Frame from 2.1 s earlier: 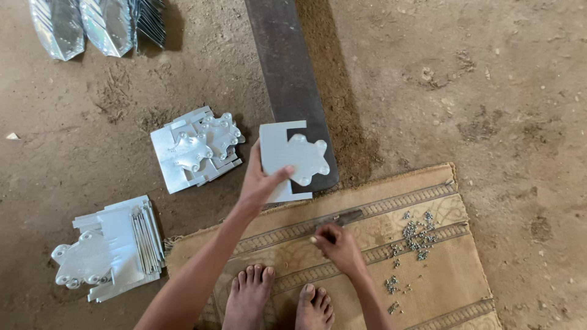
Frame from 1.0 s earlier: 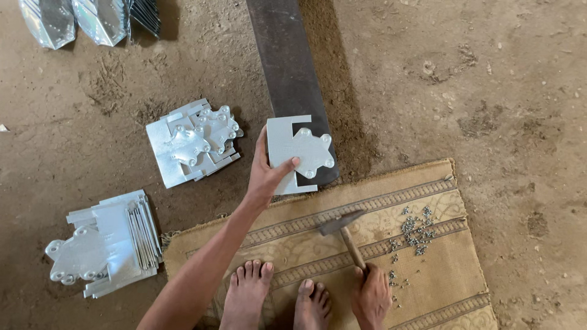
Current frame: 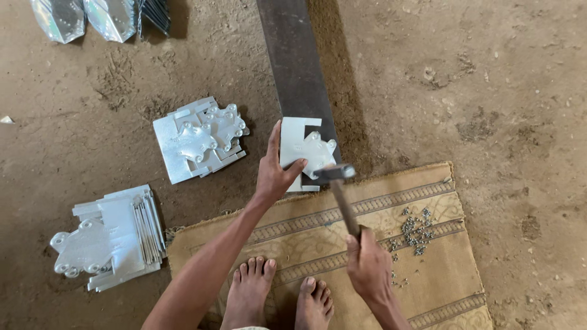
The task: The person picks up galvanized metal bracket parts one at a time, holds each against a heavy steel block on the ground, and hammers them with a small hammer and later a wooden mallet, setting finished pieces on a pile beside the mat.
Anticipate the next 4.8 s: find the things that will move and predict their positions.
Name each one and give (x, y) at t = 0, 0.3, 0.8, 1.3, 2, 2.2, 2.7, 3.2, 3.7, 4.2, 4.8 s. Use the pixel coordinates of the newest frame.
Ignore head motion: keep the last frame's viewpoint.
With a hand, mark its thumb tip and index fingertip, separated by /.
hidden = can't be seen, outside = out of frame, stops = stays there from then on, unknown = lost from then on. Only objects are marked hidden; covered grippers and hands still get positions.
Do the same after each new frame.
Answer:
small wooden-handled hammer: (341, 196) (467, 255) (340, 226) (346, 203) (365, 218) (425, 243) (389, 225) (358, 206) (482, 267) (350, 231) (350, 231)
galvanized bracket with star-shaped plate: (305, 154) (307, 153) (306, 154) (308, 154) (309, 156) (308, 155) (307, 156) (304, 157) (305, 155) (296, 171) (297, 173)
left hand: (305, 161)/(277, 121) (306, 158)/(279, 119) (304, 161)/(278, 125) (306, 155)/(282, 125) (307, 159)/(286, 125) (305, 159)/(283, 124) (303, 159)/(283, 124) (301, 161)/(281, 127) (301, 158)/(282, 126) (298, 166)/(278, 144) (298, 166)/(283, 137)
right hand: (347, 236)/(353, 235) (402, 262)/(409, 253) (368, 250)/(369, 249) (351, 206)/(348, 199) (373, 272)/(367, 275) (391, 269)/(381, 261) (372, 254)/(371, 255) (361, 251)/(364, 248) (397, 270)/(394, 252) (382, 238)/(380, 239) (330, 181)/(328, 179)

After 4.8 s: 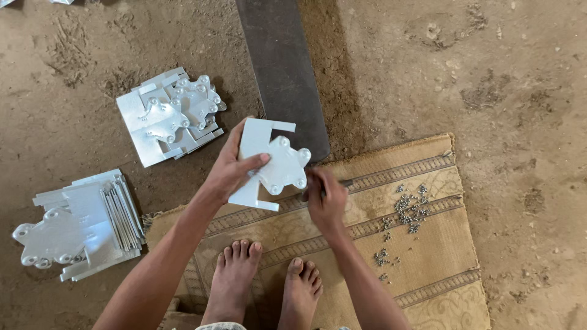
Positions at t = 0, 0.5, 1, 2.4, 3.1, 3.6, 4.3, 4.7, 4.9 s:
small wooden-handled hammer: (341, 186) (338, 216) (327, 191) (310, 216) (310, 216) (316, 212) (315, 188) (435, 273) (390, 300)
galvanized bracket with star-shaped plate: (270, 164) (268, 163) (267, 165) (282, 176) (277, 173) (274, 174) (270, 172) stops
left hand: (268, 157)/(252, 119) (269, 160)/(252, 118) (267, 162)/(250, 120) (287, 173)/(274, 122) (284, 171)/(275, 121) (280, 173)/(270, 121) (278, 168)/(269, 118) stops
right hand: (310, 174)/(308, 170) (348, 252)/(357, 246) (346, 241)/(348, 241) (387, 219)/(391, 217) (320, 195)/(319, 191) (321, 208)/(336, 194) (340, 235)/(348, 236) (391, 255)/(400, 244) (392, 287)/(407, 274)

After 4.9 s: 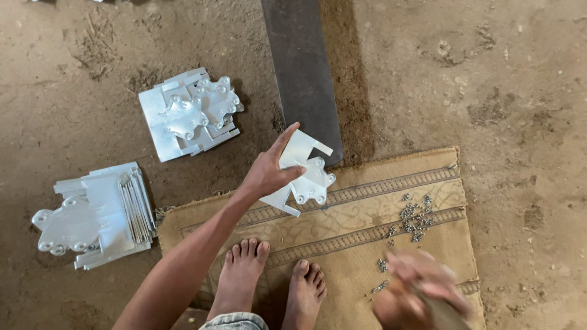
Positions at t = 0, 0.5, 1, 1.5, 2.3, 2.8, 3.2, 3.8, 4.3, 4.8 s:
small wooden-handled hammer: (440, 307) (335, 211) (335, 211) (335, 211) (360, 207) (415, 224) (352, 201) (325, 218) (332, 219) (332, 219)
galvanized bracket with star-shaped plate: (296, 174) (82, 213) stops
galvanized bracket with star-shaped plate: (173, 121) (173, 121) (172, 113) (201, 142) (296, 137) (296, 136) (297, 137) (294, 137) (289, 139) (293, 133)
left hand: (302, 171)/(294, 123) (97, 203)/(88, 165) (173, 126)/(136, 72) (188, 129)/(166, 100) (294, 128)/(267, 92) (294, 129)/(267, 91) (294, 129)/(268, 91) (294, 127)/(268, 89) (294, 132)/(267, 94) (293, 123)/(270, 93)
right hand: (422, 296)/(437, 284) (363, 241)/(368, 236) (338, 251)/(333, 246) (338, 206)/(337, 203) (361, 265)/(355, 261) (387, 260)/(381, 254) (364, 244)/(369, 240) (330, 246)/(336, 242) (384, 230)/(388, 231) (329, 160)/(334, 154)

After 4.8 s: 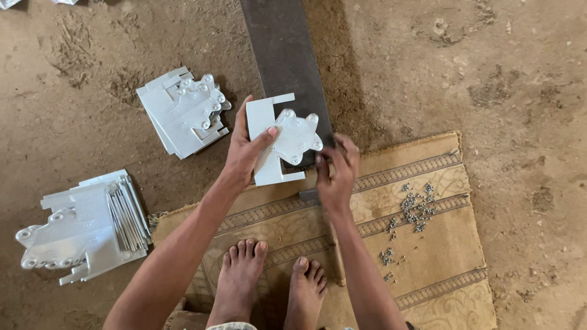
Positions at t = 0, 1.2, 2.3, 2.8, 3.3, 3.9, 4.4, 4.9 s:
small wooden-handled hammer: (330, 225) (461, 276) (344, 217) stops
galvanized bracket with star-shaped plate: (281, 138) (278, 142) (273, 162) (278, 169) stops
left hand: (276, 129)/(252, 97) (276, 135)/(249, 96) (270, 148)/(251, 117) (281, 157)/(259, 115) stops
right hand: (320, 165)/(325, 158) (379, 263)/(379, 252) (382, 238)/(384, 235) (404, 224)/(405, 229) (398, 229)/(399, 226) (410, 211)/(412, 216) (419, 222)/(431, 221) (401, 227)/(413, 225)

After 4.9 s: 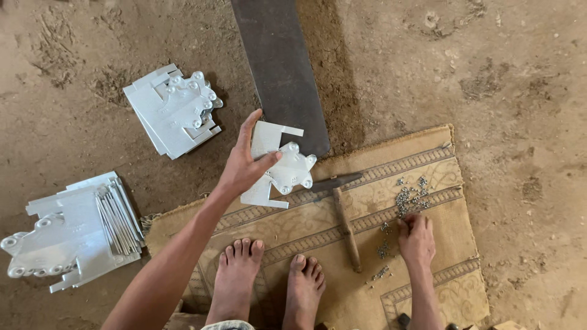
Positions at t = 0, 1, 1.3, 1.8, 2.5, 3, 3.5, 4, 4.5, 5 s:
small wooden-handled hammer: (343, 213) (341, 204) (354, 207) (377, 207) (486, 284) (343, 227) (343, 227) (343, 227) (343, 227) (346, 223)
galvanized bracket with star-shaped plate: (277, 165) (272, 162) (271, 164) (270, 164) (269, 164) (287, 183) (280, 181) (271, 179) (270, 186) (273, 172)
left hand: (279, 155)/(257, 111) (274, 150)/(255, 107) (274, 151)/(256, 108) (274, 152)/(255, 108) (275, 149)/(256, 104) (284, 171)/(273, 127) (287, 170)/(276, 126) (284, 168)/(275, 123) (277, 175)/(268, 128) (285, 163)/(273, 117)
right hand: (401, 221)/(412, 220) (338, 220)/(353, 204) (365, 255)/(362, 254) (374, 253)/(379, 247) (398, 262)/(404, 258) (371, 246)/(374, 245) (383, 232)/(389, 227) (414, 230)/(419, 226) (302, 170)/(298, 164) (353, 246)/(358, 244)

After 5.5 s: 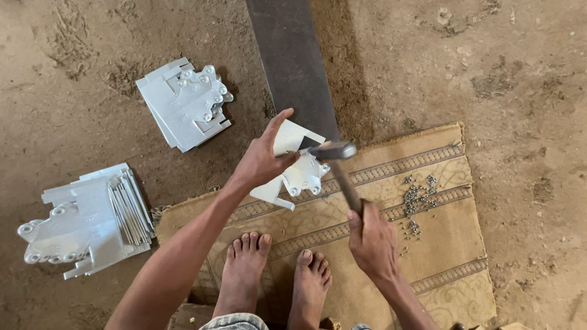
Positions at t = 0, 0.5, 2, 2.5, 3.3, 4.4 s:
small wooden-handled hammer: (342, 176) (416, 278) (340, 196) (339, 194) (349, 178) (346, 206)
galvanized bracket with star-shaped plate: (291, 166) (287, 163) (68, 232) stops
galvanized bracket with star-shaped plate: (186, 102) (186, 102) (166, 101) (287, 114) (289, 120) (285, 128)
left hand: (296, 158)/(286, 112) (296, 159)/(287, 113) (166, 116)/(117, 88) (272, 116)/(244, 80) (287, 125)/(251, 76) (282, 132)/(252, 85)
right hand: (352, 219)/(357, 218) (373, 228)/(376, 217) (361, 215)/(364, 211) (325, 190)/(341, 176) (356, 218)/(362, 212) (370, 215)/(372, 211)

